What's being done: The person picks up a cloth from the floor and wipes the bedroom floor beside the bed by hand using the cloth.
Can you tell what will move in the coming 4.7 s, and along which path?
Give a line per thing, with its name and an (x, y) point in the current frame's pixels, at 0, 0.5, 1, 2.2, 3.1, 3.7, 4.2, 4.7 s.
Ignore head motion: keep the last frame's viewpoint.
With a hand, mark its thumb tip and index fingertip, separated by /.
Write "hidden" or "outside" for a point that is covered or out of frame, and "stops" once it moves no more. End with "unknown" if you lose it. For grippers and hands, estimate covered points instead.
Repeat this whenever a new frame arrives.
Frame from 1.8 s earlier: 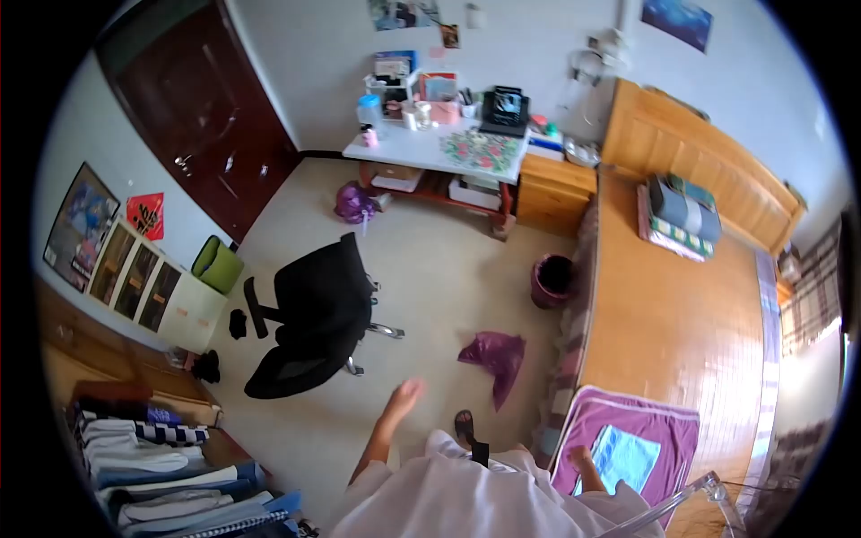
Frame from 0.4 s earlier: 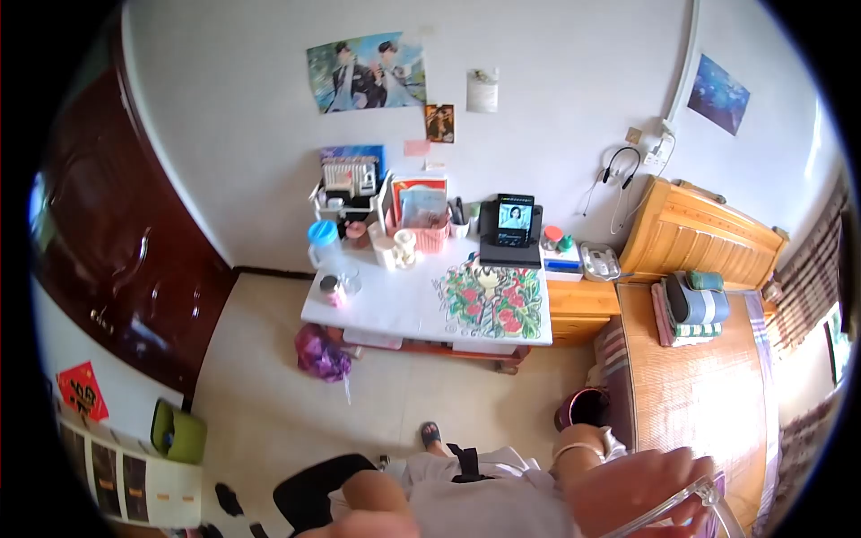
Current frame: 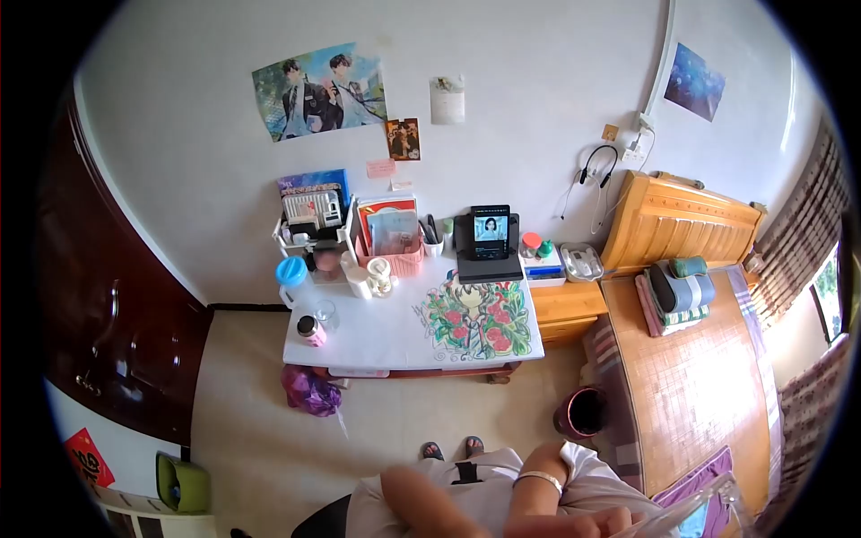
black cloth with pink trim: (239, 534) (239, 534) (239, 534) (239, 534) (239, 534) (239, 534) outside outside
left hand: outside/(475, 528) (505, 513)/(504, 501) (446, 445)/(444, 431) (387, 502)/(394, 502) outside unknown
right hand: outside (545, 537)/(539, 534) (480, 524)/(465, 523) (157, 511)/(150, 522) (197, 507)/(200, 503) unknown

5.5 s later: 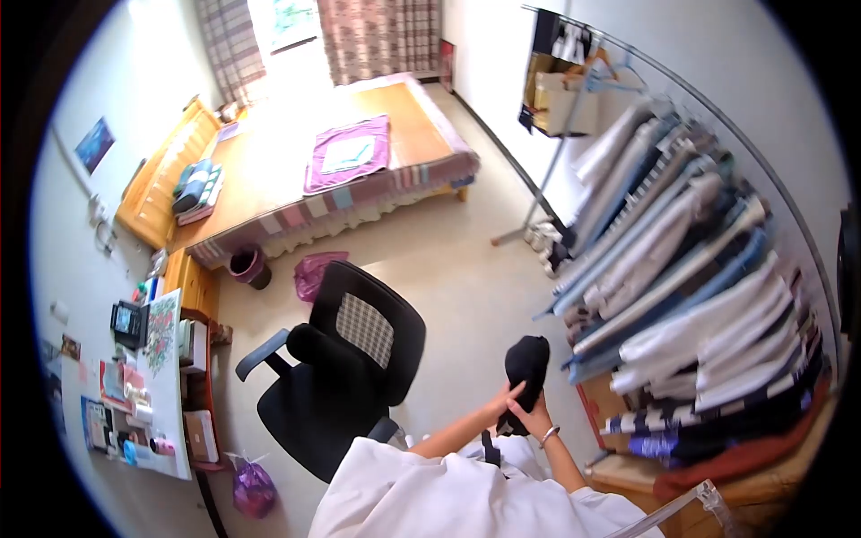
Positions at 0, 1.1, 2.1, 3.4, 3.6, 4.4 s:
black cloth with pink trim: (525, 375) (364, 198) (216, 251) (164, 327) stops
left hand: (520, 383)/(521, 377) (359, 275)/(335, 288) (216, 273)/(215, 271) (170, 357)/(170, 361) (172, 359)/(170, 358) (171, 303)/(172, 303)
right hand: (510, 403)/(529, 380) (364, 195)/(365, 195) (211, 222)/(206, 231) (160, 327)/(154, 322) (162, 331)/(156, 324) (176, 296)/(179, 297)

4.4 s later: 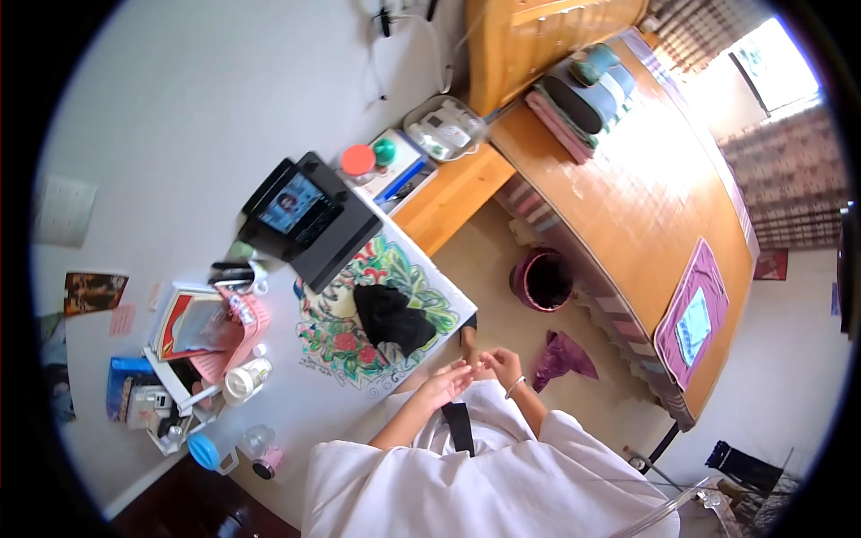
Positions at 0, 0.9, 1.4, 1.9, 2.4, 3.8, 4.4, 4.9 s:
black cloth with pink trim: (391, 320) (391, 320) (391, 320) (391, 320) (392, 317) (370, 325) (384, 311) (379, 313)
left hand: (465, 371)/(464, 367) (361, 325)/(359, 322) (287, 254)/(306, 226) (303, 286)/(285, 256) (399, 337)/(392, 341) (319, 340)/(326, 335) (383, 345)/(355, 333) (433, 353)/(412, 349)
right hand: (480, 358)/(480, 359) (515, 318)/(521, 322) (503, 325)/(502, 334) (488, 331)/(491, 332) (408, 337)/(417, 320) (430, 308)/(430, 304) (504, 343)/(509, 353) (564, 338)/(563, 339)

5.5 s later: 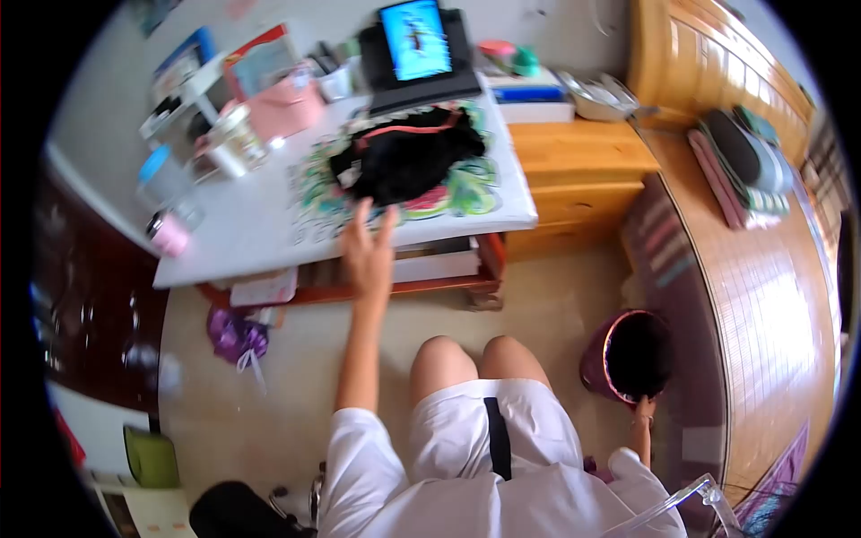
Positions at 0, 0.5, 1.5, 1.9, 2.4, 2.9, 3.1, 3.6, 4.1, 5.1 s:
black cloth with pink trim: (406, 156) (406, 156) (407, 154) (605, 272) (621, 418) (611, 395) (619, 364) (583, 286) (525, 281) (610, 307)
trash bin with purple liner: (628, 358) (622, 171) (242, 188) stops
left hand: (379, 233)/(390, 207) (397, 303)/(349, 260) (273, 259)/(235, 263) (401, 240)/(386, 219) (495, 210)/(484, 177) (530, 221)/(496, 166) (512, 203)/(494, 159) (452, 193)/(448, 161) (430, 194)/(428, 167) (434, 192)/(433, 169)
right hand: (641, 391)/(648, 387) (766, 142)/(737, 110) (349, 199)/(349, 148) (644, 315)/(646, 297) (622, 406)/(640, 406) (602, 373)/(625, 381) (617, 340)/(631, 341) (570, 280)/(577, 262) (510, 284)/(503, 267) (600, 296)/(612, 286)

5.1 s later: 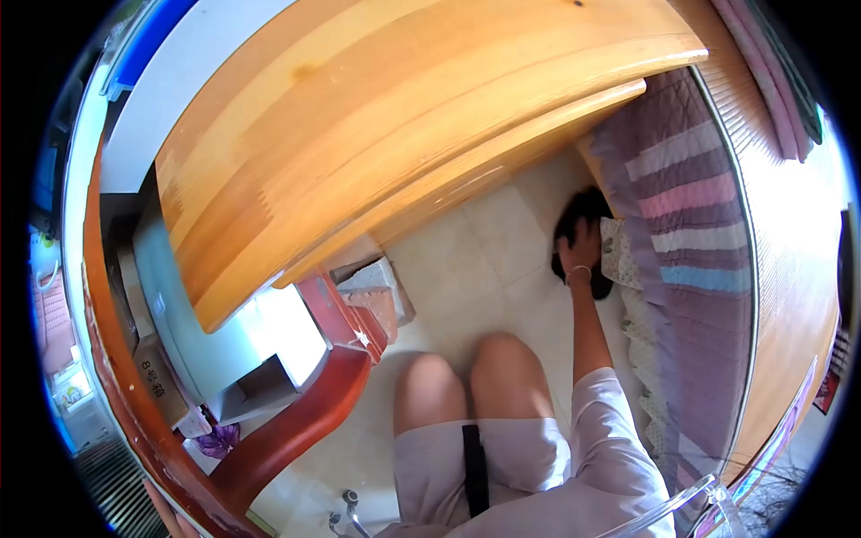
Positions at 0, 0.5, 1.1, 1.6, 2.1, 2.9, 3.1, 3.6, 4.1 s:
black cloth with pink trim: (583, 242) (440, 255) (570, 328) (567, 198) (545, 278) (605, 324) (591, 367) (623, 398) (473, 354)
left hand: (184, 505)/(151, 484) (185, 501)/(151, 477) (480, 361)/(485, 334) (458, 279)/(427, 258) (461, 304)/(455, 280) (400, 507)/(390, 518) outside outside (247, 529)/(210, 533)
right hand: (565, 239)/(580, 219) (424, 280)/(411, 267) (559, 338)/(555, 335) (557, 198)/(555, 176) (525, 312)/(515, 297) (597, 337)/(594, 321) (579, 388)/(574, 372) (622, 401)/(634, 396) (467, 383)/(463, 371)

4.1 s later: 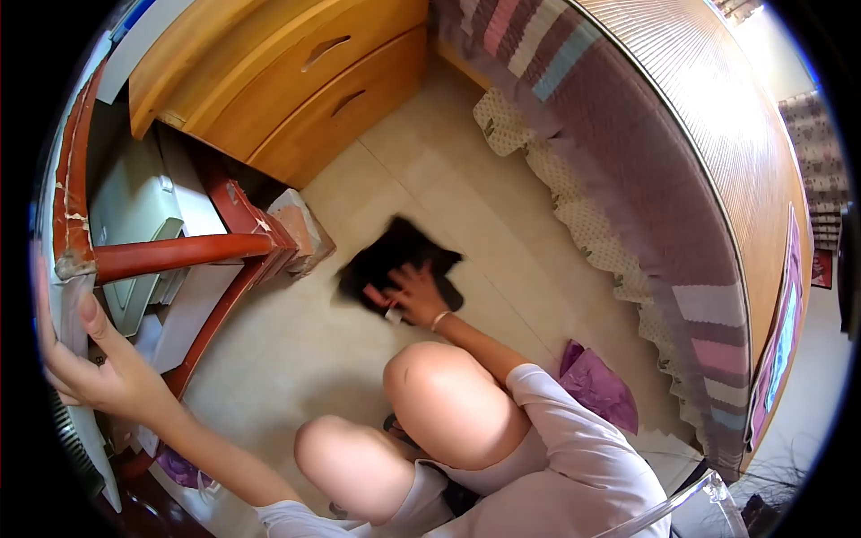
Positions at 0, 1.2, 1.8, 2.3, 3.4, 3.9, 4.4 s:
black cloth with pink trim: (400, 270) (379, 311) (596, 303) (407, 282) (630, 444) (559, 519) (525, 509)
empty purple plastic bag: (597, 386) (597, 386) (597, 386) (597, 386) (597, 386) (589, 411) (760, 320)
left hand: (80, 297)/(51, 296) (80, 296)/(51, 290) (85, 289)/(47, 275) (94, 294)/(45, 279) (175, 328)/(115, 324) (581, 413)/(611, 376) (762, 305)/(776, 271)
right hand: (405, 308)/(393, 290) (396, 333)/(383, 320) (584, 284)/(600, 280) (404, 292)/(395, 271) (638, 461)/(642, 454) (551, 537)/(558, 533) (528, 520)/(530, 518)

